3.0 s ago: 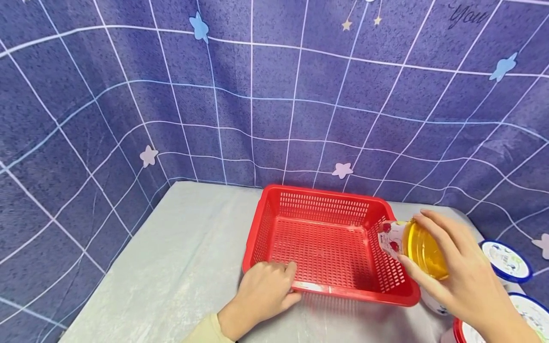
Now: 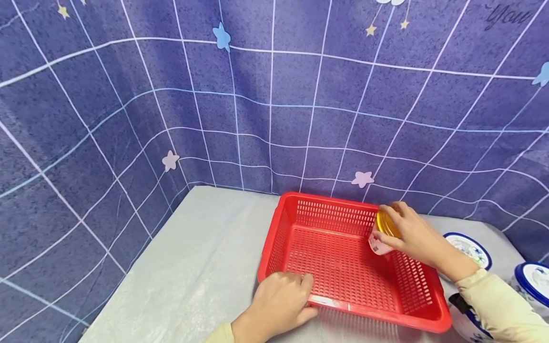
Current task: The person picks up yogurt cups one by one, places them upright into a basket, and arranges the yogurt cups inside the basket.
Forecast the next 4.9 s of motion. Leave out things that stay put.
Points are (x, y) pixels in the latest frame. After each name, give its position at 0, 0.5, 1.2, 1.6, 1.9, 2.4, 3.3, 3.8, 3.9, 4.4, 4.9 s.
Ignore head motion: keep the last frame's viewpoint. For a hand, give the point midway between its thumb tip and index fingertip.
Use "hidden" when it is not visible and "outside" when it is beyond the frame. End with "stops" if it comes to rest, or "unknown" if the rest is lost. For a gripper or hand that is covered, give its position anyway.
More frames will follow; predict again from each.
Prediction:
right hand: (371, 221) (364, 223) (363, 221) (366, 221) (369, 230) (378, 243) (410, 272) (434, 286) (437, 290) (454, 309) (468, 327)

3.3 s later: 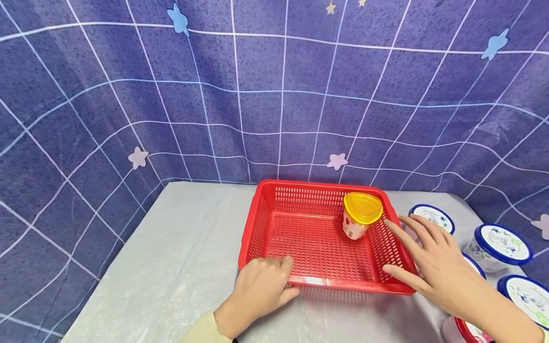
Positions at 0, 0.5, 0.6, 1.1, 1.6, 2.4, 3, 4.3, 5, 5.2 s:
yogurt cup with red-rimmed lid: (465, 332) (465, 332) (465, 332) (465, 332) (465, 332) (465, 332) (463, 318) (465, 318) (462, 310) (463, 305)
right hand: (380, 246) (402, 256) (405, 260) (420, 276) (434, 291) (441, 305) (444, 308) (449, 317) (447, 307) (449, 302)

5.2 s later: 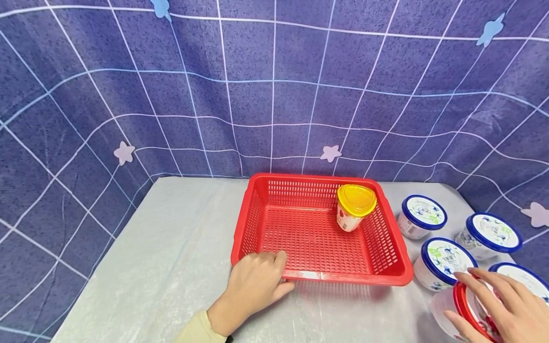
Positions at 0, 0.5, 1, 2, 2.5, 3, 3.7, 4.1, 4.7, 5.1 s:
yogurt cup with red-rimmed lid: (465, 307) (466, 299) (465, 285) (452, 262) (436, 253) (423, 249) (401, 245) (388, 245) (378, 245) (372, 249)
right hand: (443, 294) (440, 285) (440, 271) (434, 254) (418, 249) (400, 245) (380, 242) (369, 242) (356, 240) (351, 243)

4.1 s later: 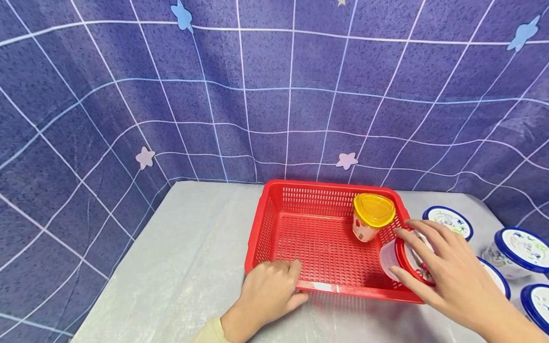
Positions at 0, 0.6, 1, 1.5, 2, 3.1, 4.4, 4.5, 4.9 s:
yogurt cup with red-rimmed lid: (409, 259) (398, 258) (391, 262) (388, 263) (385, 263) (377, 263) stops
right hand: (388, 254) (374, 252) (368, 254) (364, 256) (358, 253) (355, 256) (391, 259) (396, 257) (428, 251)

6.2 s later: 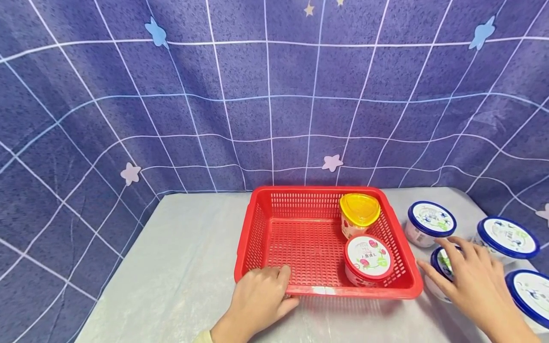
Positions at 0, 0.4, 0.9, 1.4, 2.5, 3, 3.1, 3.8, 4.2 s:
right hand: (421, 254) (424, 256) (424, 255) (424, 256) (424, 256) (424, 257) (424, 257) (425, 256) (433, 251)

